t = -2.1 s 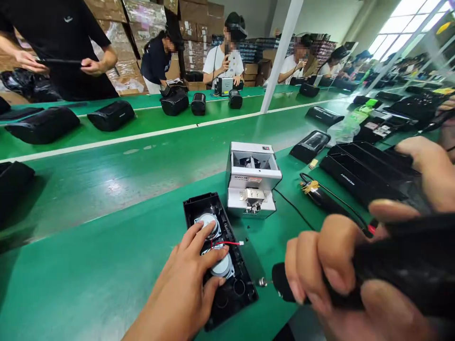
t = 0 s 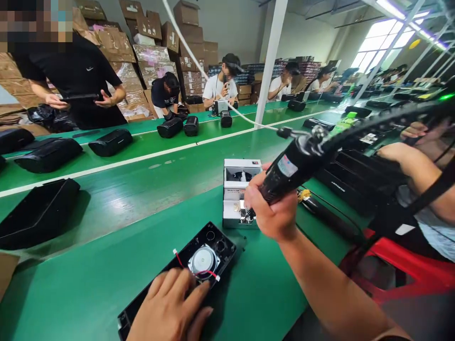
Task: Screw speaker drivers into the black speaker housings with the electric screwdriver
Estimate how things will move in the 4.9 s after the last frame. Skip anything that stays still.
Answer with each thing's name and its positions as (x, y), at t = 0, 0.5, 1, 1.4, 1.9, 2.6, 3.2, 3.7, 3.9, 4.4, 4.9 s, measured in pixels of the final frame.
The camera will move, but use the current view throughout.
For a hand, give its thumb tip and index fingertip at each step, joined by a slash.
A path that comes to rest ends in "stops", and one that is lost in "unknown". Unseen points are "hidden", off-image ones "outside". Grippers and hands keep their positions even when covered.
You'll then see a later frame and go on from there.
black electric screwdriver: (284, 175) (291, 231) (270, 221) (260, 216) (257, 228) (302, 180) (284, 246) (275, 239) (269, 229) (262, 236) (347, 185)
black speaker housing with two drivers: (197, 281) (183, 291) (182, 288) (182, 290) (181, 293) (198, 283) (213, 287) (214, 287) (215, 288) (213, 290) (204, 273)
right hand: (247, 188)/(262, 170) (253, 237)/(273, 204) (229, 237)/(239, 209) (225, 236)/(233, 208) (215, 248)/(223, 229) (257, 190)/(277, 167) (244, 252)/(262, 216) (232, 251)/(245, 219) (227, 244)/(239, 215) (219, 257)/(231, 231) (265, 203)/(290, 175)

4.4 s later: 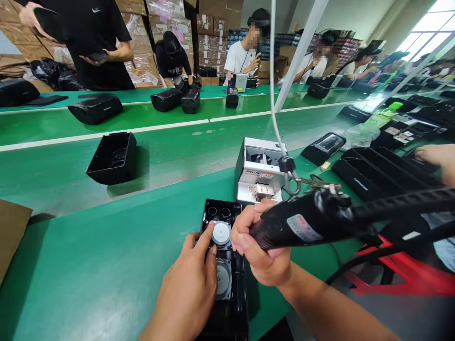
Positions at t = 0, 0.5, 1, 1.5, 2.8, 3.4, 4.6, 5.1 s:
black electric screwdriver: (295, 223) outside (338, 169) (281, 182) (375, 194) (374, 199) (279, 187) (253, 203)
black speaker housing with two drivers: (222, 265) (213, 248) (217, 255) (218, 254) (218, 253) (219, 252) (220, 249) (213, 251)
left hand: (211, 245)/(214, 223) (208, 246)/(200, 220) (209, 247)/(202, 219) (211, 248)/(202, 220) (224, 260)/(234, 261) (227, 264)/(234, 265) (228, 266)/(213, 219) (209, 257)/(205, 232)
right hand: (239, 237)/(257, 213) (315, 186)/(363, 153) (285, 183)/(305, 151) (238, 205)/(256, 170) (306, 210)/(333, 170) (298, 221)/(320, 176) (236, 213)/(253, 183) (221, 227)/(237, 212)

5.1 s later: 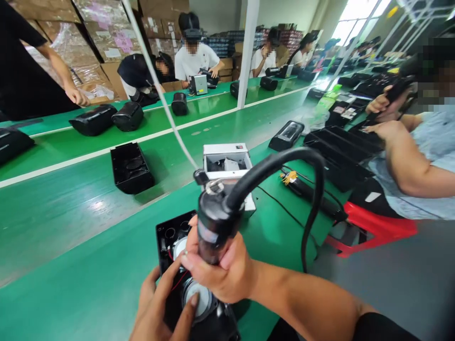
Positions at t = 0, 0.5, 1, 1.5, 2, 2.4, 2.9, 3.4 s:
black electric screwdriver: (215, 223) (285, 157) (291, 282) (280, 273) (265, 231) (271, 231) (253, 223) (267, 266)
black speaker housing with two drivers: (192, 279) (183, 270) (187, 275) stops
left hand: (187, 290)/(181, 260) (178, 276)/(164, 247) (181, 276)/(169, 247) (181, 278)/(171, 248) stops
right hand: (180, 265)/(198, 240) (232, 180)/(255, 147) (256, 283)/(284, 219) (225, 282)/(243, 239) (219, 250)/(235, 217) (221, 256)/(236, 222) (214, 249)/(225, 220) (200, 312)/(209, 280)

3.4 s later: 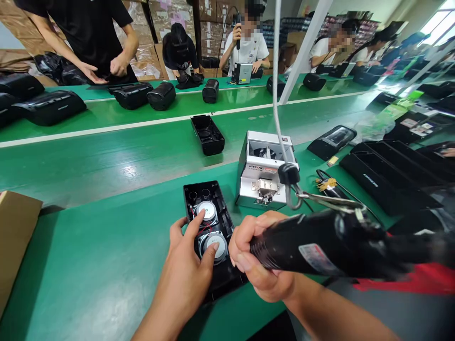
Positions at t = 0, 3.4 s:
black speaker housing with two drivers: (212, 237) (184, 142)

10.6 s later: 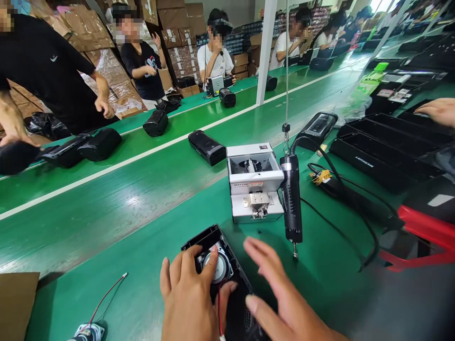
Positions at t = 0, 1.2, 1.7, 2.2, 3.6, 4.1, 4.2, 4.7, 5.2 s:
black electric screwdriver: (291, 199) (383, 146) (277, 158) (231, 182) outside (426, 172) (442, 175) (274, 173) (330, 270)
black speaker housing with mesh grille: (222, 289) hidden (230, 277) (226, 289) hidden hidden hidden (234, 274) (247, 278)
silver speaker driver with red wire: (216, 267) hidden (218, 258) (221, 260) hidden hidden hidden (221, 258) (220, 258)
right hand: (263, 291)/(252, 242) (280, 178)/(300, 172) (223, 200)/(244, 191) (205, 217)/(215, 187) (297, 192)/(348, 144) (288, 191)/(356, 130) (285, 194)/(333, 139) (246, 197)/(259, 186) (249, 268)/(247, 274)

